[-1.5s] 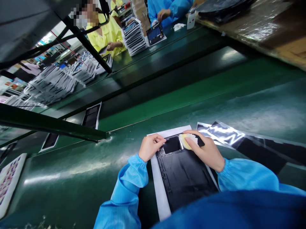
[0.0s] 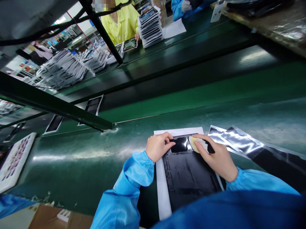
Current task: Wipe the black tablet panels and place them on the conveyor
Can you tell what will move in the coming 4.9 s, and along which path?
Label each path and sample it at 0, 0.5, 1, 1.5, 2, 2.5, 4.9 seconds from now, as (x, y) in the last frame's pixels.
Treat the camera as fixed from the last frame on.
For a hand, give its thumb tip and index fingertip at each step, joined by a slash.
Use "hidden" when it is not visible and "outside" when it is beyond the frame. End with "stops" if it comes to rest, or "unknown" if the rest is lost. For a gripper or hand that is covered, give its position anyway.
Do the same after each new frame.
yellow and white wiping sponge: (197, 144) (197, 144) (197, 143) (196, 143) (197, 140) (198, 145) (203, 149)
black tablet panel on white sheet: (189, 174) (189, 174) (189, 174) (189, 174) (189, 174) (189, 174) (188, 86)
left hand: (172, 143)/(171, 140) (171, 144)/(170, 139) (169, 151)/(175, 143) (166, 155)/(176, 150) (164, 156)/(175, 151) (166, 151)/(177, 147) (171, 86)/(167, 83)
right hand: (196, 142)/(193, 138) (196, 141)/(193, 138) (196, 141)/(193, 138) (193, 140)/(191, 137) (192, 139)/(190, 135) (198, 143)/(194, 139) (203, 144)/(201, 143)

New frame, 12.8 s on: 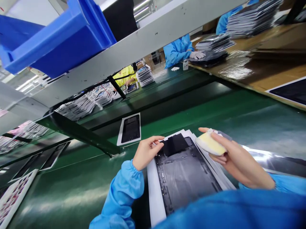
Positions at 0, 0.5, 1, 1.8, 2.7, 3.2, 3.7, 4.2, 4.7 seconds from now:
yellow and white wiping sponge: (210, 143) (193, 140) (190, 145) (188, 146) stops
left hand: (161, 144)/(164, 140) (163, 147)/(166, 144) (164, 147)/(168, 144) (166, 147)/(168, 144) (165, 148)/(168, 145) (165, 148)/(168, 145) (165, 149)/(168, 146) (166, 150)/(169, 144) (158, 159)/(166, 153)
right hand: (209, 132)/(199, 130) (189, 138)/(188, 132) (186, 142)/(183, 138) (185, 144)/(181, 141) stops

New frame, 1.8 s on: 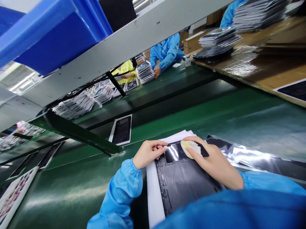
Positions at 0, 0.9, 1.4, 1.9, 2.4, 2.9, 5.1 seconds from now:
yellow and white wiping sponge: (190, 149) (190, 149) (190, 149) (190, 149) (189, 149) (189, 149) (207, 168)
black tablet panel on white sheet: (185, 181) (185, 181) (185, 181) (185, 181) (185, 181) (185, 181) (176, 166)
left hand: (166, 149)/(168, 145) (166, 149)/(168, 146) (165, 149)/(168, 146) (166, 150)/(169, 147) (166, 151)/(169, 145) (158, 161)/(166, 154) (174, 133)/(174, 136)
right hand: (187, 147)/(183, 143) (187, 147)/(182, 143) (186, 147)/(182, 144) (186, 148)/(183, 144) (185, 148)/(183, 143) (186, 147)/(183, 143) (203, 156)/(195, 146)

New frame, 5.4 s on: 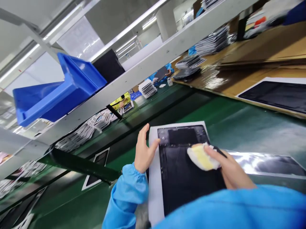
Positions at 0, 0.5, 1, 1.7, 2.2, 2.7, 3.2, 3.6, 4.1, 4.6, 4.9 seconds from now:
yellow and white wiping sponge: (203, 157) (259, 130) (244, 159) (225, 181) (228, 180) (236, 180) (199, 173) (202, 177) (176, 155) (174, 156) (174, 156)
black tablet panel on white sheet: (186, 169) (193, 124) (182, 124) (172, 123) stops
small glossy black film: (182, 136) (204, 97) hidden hidden hidden hidden hidden hidden hidden hidden hidden
small glossy black film: (207, 153) (207, 153) (207, 153) (207, 152) (207, 148) (203, 144) (180, 159) (163, 161) (165, 163) stops
left hand: (158, 139)/(156, 130) (180, 117)/(179, 115) unknown
right hand: (200, 149)/(194, 145) (264, 121)/(249, 119) (245, 154)/(235, 155) (216, 173)/(212, 173) (220, 172)/(216, 171) (233, 164)/(213, 154) (195, 160)/(188, 162) (197, 163)/(191, 163) (172, 153)/(172, 149) (169, 154)/(170, 152) (170, 155)/(170, 152)

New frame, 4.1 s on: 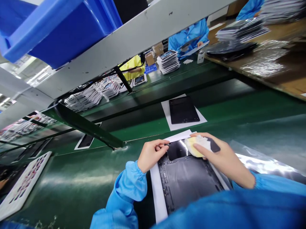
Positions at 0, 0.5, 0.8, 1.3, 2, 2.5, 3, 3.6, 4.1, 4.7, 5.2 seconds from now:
yellow and white wiping sponge: (197, 146) (193, 146) (193, 146) (193, 146) (193, 147) (192, 147) (192, 147) (191, 147) (175, 150) (197, 149) (216, 148)
left hand: (166, 147)/(169, 144) (167, 147)/(170, 144) (167, 147)/(170, 144) (168, 147)/(170, 144) (167, 147)/(171, 144) (167, 150)/(170, 144) (169, 150)/(170, 143) (162, 158)/(170, 153) (161, 163)/(172, 161) (161, 163)/(173, 161) (185, 161)/(192, 155)
right hand: (193, 143)/(191, 137) (189, 143)/(187, 139) (189, 144)/(187, 139) (189, 144)/(187, 140) stops

